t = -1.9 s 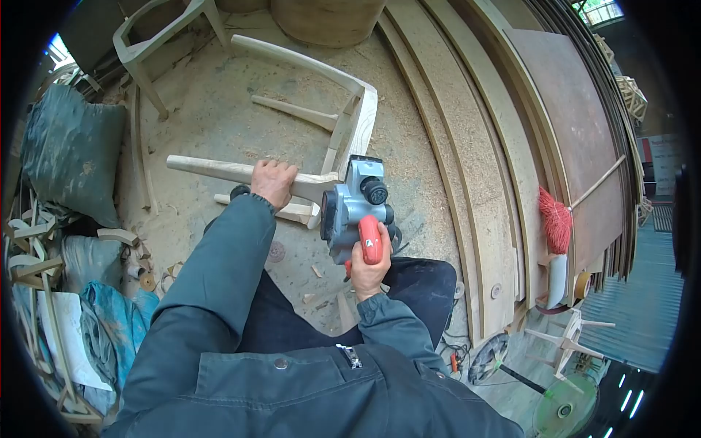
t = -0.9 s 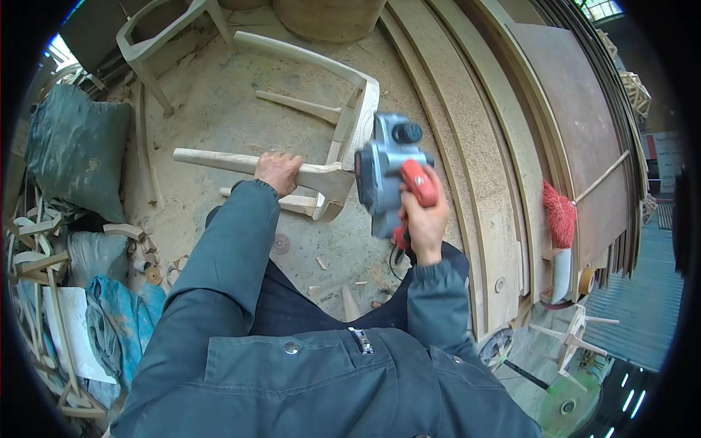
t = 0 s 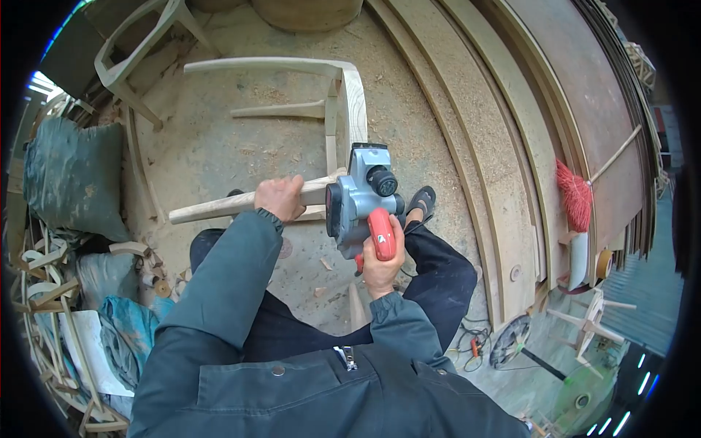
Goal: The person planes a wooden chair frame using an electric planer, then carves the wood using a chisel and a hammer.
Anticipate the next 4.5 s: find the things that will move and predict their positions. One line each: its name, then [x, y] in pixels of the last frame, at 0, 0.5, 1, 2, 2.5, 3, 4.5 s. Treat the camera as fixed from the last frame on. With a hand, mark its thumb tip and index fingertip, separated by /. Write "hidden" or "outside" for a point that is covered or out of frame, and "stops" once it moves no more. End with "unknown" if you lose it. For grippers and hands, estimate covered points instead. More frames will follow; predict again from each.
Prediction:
grey electric planer with red handle: [364, 204] [362, 172] [369, 193] [359, 119] [365, 205] [355, 127] [355, 82]
wooden chair frame: [329, 137] [323, 129] [322, 139] [319, 140] [321, 136] [313, 131] [317, 129]
right hand: [370, 238]/[392, 216] [371, 200]/[393, 173] [378, 218]/[395, 190] [367, 102]/[377, 82] [374, 234]/[394, 209] [375, 126]/[385, 106] [363, 64]/[362, 57]

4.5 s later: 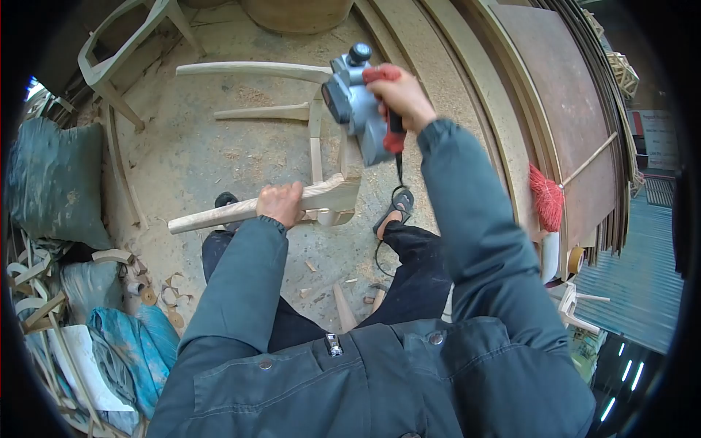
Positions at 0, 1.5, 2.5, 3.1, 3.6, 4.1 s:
grey electric planer with red handle: [360, 104] [369, 171] [394, 123] [446, 206] [439, 204] [412, 201]
wooden chair frame: [314, 142] [310, 129] [325, 137] [322, 138] [318, 141] [332, 158]
right hand: [369, 87]/[368, 80] [386, 181]/[395, 152] [413, 126]/[424, 101] [440, 214]/[449, 199] [436, 212]/[442, 198] [421, 219]/[431, 198]

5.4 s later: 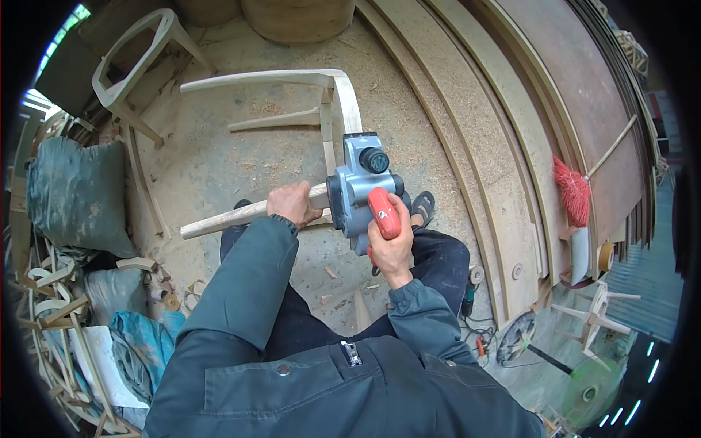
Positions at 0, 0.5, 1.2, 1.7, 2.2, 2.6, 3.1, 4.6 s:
grey electric planer with red handle: [365, 194] [357, 176] [351, 135] [357, 161] [346, 103] [362, 186] [340, 112] [335, 75]
wooden chair frame: [326, 142] [310, 138] [308, 140] [302, 136] [310, 139] [312, 136] [301, 132] [299, 129]
right hand: [373, 223]/[389, 196] [373, 200]/[388, 174] [360, 135]/[377, 111] [372, 168]/[389, 145] [354, 79]/[356, 72] [375, 208]/[392, 181] [358, 99]/[364, 82] [340, 53]/[341, 50]

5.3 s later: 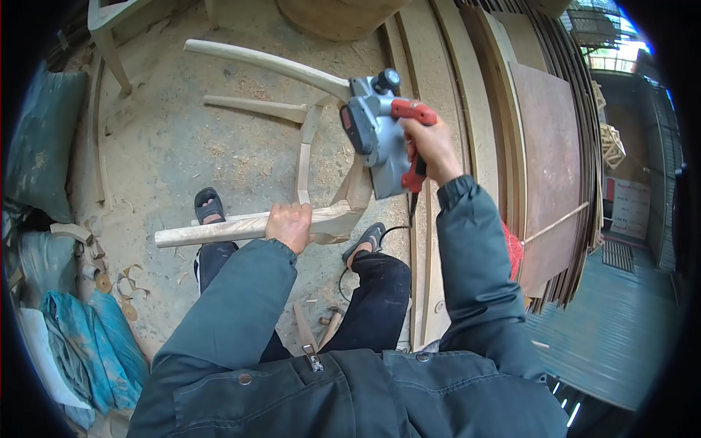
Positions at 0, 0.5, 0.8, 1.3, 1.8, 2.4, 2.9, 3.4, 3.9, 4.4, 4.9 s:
grey electric planer with red handle: [382, 134] [383, 169] [386, 161] [391, 138] [389, 124] [388, 207] [386, 121] [414, 211] [420, 265] [427, 267] [430, 262]
wooden chair frame: [306, 148] [303, 145] [304, 144] [313, 149] [313, 143] [328, 157] [318, 144] [351, 175] [346, 181] [345, 179] [355, 178]
left hand: [310, 235]/[303, 219] [310, 236]/[301, 219] [310, 236]/[303, 219] [311, 236]/[303, 219] [309, 235]/[302, 217] [311, 235]/[304, 219] [310, 234]/[302, 218] [313, 234]/[303, 220] [311, 228]/[301, 207] [314, 228]/[302, 208] [373, 154]/[348, 157]
right hand: [403, 125]/[402, 112] [406, 176]/[409, 147] [411, 168]/[413, 144] [413, 132]/[411, 126] [412, 115]/[411, 111] [406, 225]/[417, 194] [409, 113]/[405, 104] [434, 223]/[446, 199] [416, 276]/[424, 261] [423, 276]/[430, 263] [430, 269]/[437, 256]

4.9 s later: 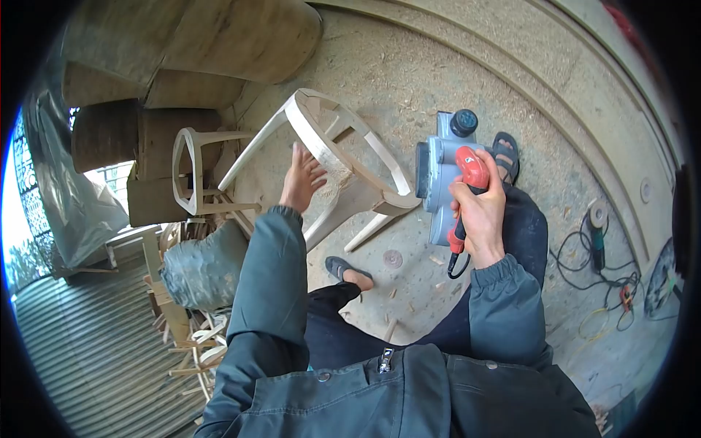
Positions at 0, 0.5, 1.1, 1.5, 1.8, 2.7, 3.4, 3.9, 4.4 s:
grey electric planer with red handle: [452, 175] [445, 174] [455, 179] [440, 182] [429, 196] [437, 199] [444, 210] [432, 228] [418, 217]
wooden chair frame: [326, 162] [316, 163] [226, 145] [265, 176] [276, 180] [288, 183] [314, 162] [318, 184] [317, 178]
left hand: [297, 146]/[317, 151] [301, 124]/[302, 127] [184, 185]/[188, 179] [310, 213]/[318, 199] [304, 237]/[306, 235] [329, 261]/[306, 227] [348, 192]/[350, 206] [367, 201]/[371, 214] [365, 201]/[370, 217]
right hand: [455, 187]/[470, 155] [453, 177]/[474, 145] [464, 174]/[487, 140] [447, 180]/[468, 146] [432, 193]/[448, 156] [436, 200]/[449, 163] [449, 211]/[460, 177] [456, 245]/[477, 202] [445, 238]/[459, 199]

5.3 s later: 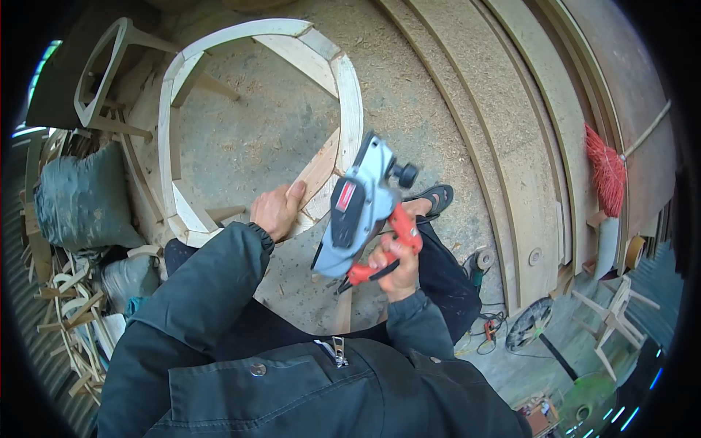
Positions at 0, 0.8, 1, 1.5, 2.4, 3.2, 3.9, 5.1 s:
grey electric planer with red handle: [364, 210] [446, 243] [410, 238] [395, 233] [353, 219] [390, 199] [386, 124] [378, 70]
wooden chair frame: [261, 129] [248, 141] [252, 133] [263, 118] [272, 115] [267, 119] [261, 99] [251, 92]
left hand: [300, 185]/[290, 202] [302, 174]/[296, 184] [311, 143]/[308, 154] [314, 140]/[312, 158] [292, 171]/[286, 198] [291, 164]/[286, 187] [302, 161]/[301, 177] [305, 159]/[302, 173]
right hand: [393, 244]/[402, 212] [456, 288]/[492, 240] [428, 259]/[449, 225] [415, 253]/[418, 239] [372, 257]/[383, 233] [425, 227]/[414, 208] [424, 134]/[416, 117] [413, 62]/[401, 56]

